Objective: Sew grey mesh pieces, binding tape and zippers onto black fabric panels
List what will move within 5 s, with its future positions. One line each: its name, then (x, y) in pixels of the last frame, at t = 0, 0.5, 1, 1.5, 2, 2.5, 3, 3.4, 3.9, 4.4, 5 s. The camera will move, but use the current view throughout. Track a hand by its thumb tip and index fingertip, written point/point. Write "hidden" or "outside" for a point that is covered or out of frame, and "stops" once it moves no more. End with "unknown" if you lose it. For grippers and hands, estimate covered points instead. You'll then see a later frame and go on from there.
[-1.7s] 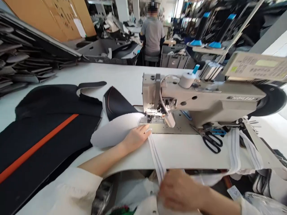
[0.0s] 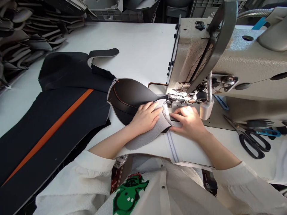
grey mesh and black curved piece: (137, 113) (138, 113) (147, 105) (146, 103) (147, 98) (147, 90) (152, 79) (150, 75) (151, 75) (148, 78) (134, 105)
white striped binding tape: (172, 147) (173, 147) (181, 145) (183, 147) (180, 147) (183, 145) (180, 143) (178, 141) (181, 144) (181, 144) (187, 143)
left hand: (158, 116)/(162, 109) (159, 116)/(163, 110) (167, 108)/(170, 104) (174, 123)/(171, 109) (165, 121)/(169, 119) (161, 112)/(170, 112) (159, 103)/(167, 105) (161, 100)/(168, 102) (159, 101)/(166, 102) (160, 100)/(167, 98) (162, 132)/(159, 125)
right hand: (168, 127)/(169, 115) (168, 125)/(164, 113) (179, 116)/(170, 109) (177, 117)/(175, 105) (173, 121)/(169, 110) (174, 115)/(173, 105) (172, 114)/(169, 107) (172, 113)/(170, 106) (172, 118)/(169, 113) (174, 117)/(170, 113) (199, 130)/(192, 126)

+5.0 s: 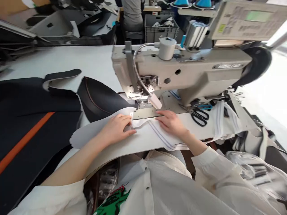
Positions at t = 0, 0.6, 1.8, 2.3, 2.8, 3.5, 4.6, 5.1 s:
grey mesh and black curved piece: (101, 115) (103, 117) (100, 116) (106, 115) (66, 132) (110, 136) (112, 133) (123, 134)
white striped binding tape: (159, 134) (158, 138) (159, 131) (229, 116) stops
black-handled scissors: (197, 115) (177, 126) (160, 129) (177, 123) (197, 115) stops
black panel with orange stripe: (31, 131) (31, 131) (31, 131) (31, 131) outside (78, 150) (66, 131) (81, 131)
left hand: (134, 131)/(132, 126) (134, 123)/(134, 125) (134, 124)/(135, 125) (123, 142)/(125, 121) (25, 121)/(27, 125) (100, 110)/(103, 107) (122, 111)/(132, 107) (133, 111)/(136, 108)
right hand: (162, 120)/(157, 119) (178, 129)/(170, 120) (150, 129)/(144, 126) unknown

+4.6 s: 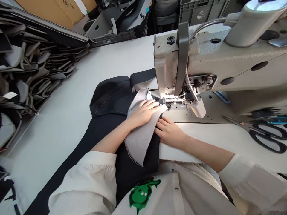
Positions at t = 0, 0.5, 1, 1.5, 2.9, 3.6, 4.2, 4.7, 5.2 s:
grey mesh and black curved piece: (142, 131) (153, 135) (155, 136) (156, 136) (154, 119) (155, 115) hidden hidden (158, 110)
black panel with orange stripe: (108, 128) (119, 132) (121, 135) (120, 136) (135, 147) (136, 125) hidden hidden (156, 124)
left hand: (152, 110)/(162, 107) (164, 111)/(167, 108) (165, 110)/(168, 108) (165, 110)/(168, 107) (166, 121)/(169, 111) (170, 112)/(168, 110) unknown
right hand: (158, 136)/(155, 130) (166, 133)/(164, 134) (168, 133)/(166, 134) (168, 140)/(167, 140) (172, 142)/(168, 141) (180, 136)/(174, 131) outside unknown

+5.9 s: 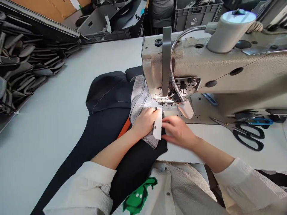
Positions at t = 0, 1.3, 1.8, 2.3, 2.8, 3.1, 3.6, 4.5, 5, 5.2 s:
grey mesh and black curved piece: (143, 107) (144, 107) (145, 104) (143, 99) (143, 98) (142, 95) (142, 97) (144, 97) (146, 99) (144, 99)
black panel with orange stripe: (114, 131) (116, 128) (117, 118) (116, 120) (114, 133) (113, 125) (113, 118) (109, 127) stops
short white strip with black edge: (158, 123) (159, 124) (158, 118) (159, 112) (161, 111) stops
left hand: (157, 118)/(160, 113) (157, 116)/(160, 107) (158, 113)/(157, 112) (159, 113)/(156, 114) (121, 122)/(129, 120) (125, 105)/(132, 102) (119, 95)/(124, 94) (145, 114)/(151, 114) (155, 123)/(156, 122) (156, 122)/(157, 121)
right hand: (161, 134)/(159, 127) (166, 132)/(163, 134) (163, 127)/(168, 131) (161, 126)/(163, 125) (158, 128)/(155, 125) (150, 119)/(154, 124) (157, 114)/(156, 125) (149, 130)/(145, 133) (169, 119)/(166, 114) (166, 115)/(165, 115)

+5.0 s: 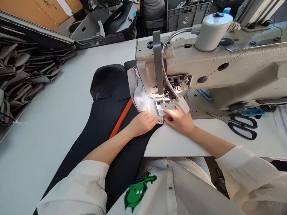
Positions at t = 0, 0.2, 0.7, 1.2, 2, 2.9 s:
grey mesh and black curved piece: (143, 99) (142, 99) (142, 99) (141, 93) (141, 88) (138, 78)
black panel with orange stripe: (110, 128) (109, 127) (108, 129) (113, 120) (110, 116) (105, 121)
left hand: (154, 121)/(155, 120) (155, 120)/(156, 119) (154, 120)/(155, 120) (153, 114)/(155, 114) (153, 108)/(155, 107) (154, 102)/(154, 104)
right hand: (167, 117)/(164, 112) (164, 113)/(163, 113) (159, 116)/(160, 119) (160, 127)/(157, 125) (135, 135)/(128, 130) (165, 112)/(161, 109)

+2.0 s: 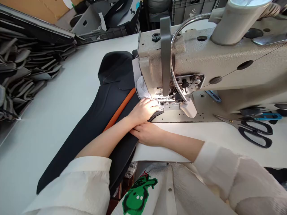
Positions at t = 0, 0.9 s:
grey mesh and black curved piece: (143, 87) (140, 76)
black panel with orange stripe: (110, 116) (106, 122)
left hand: (156, 108)/(158, 108) (157, 102)/(157, 103)
right hand: (136, 136)/(129, 131) (168, 113)/(164, 109)

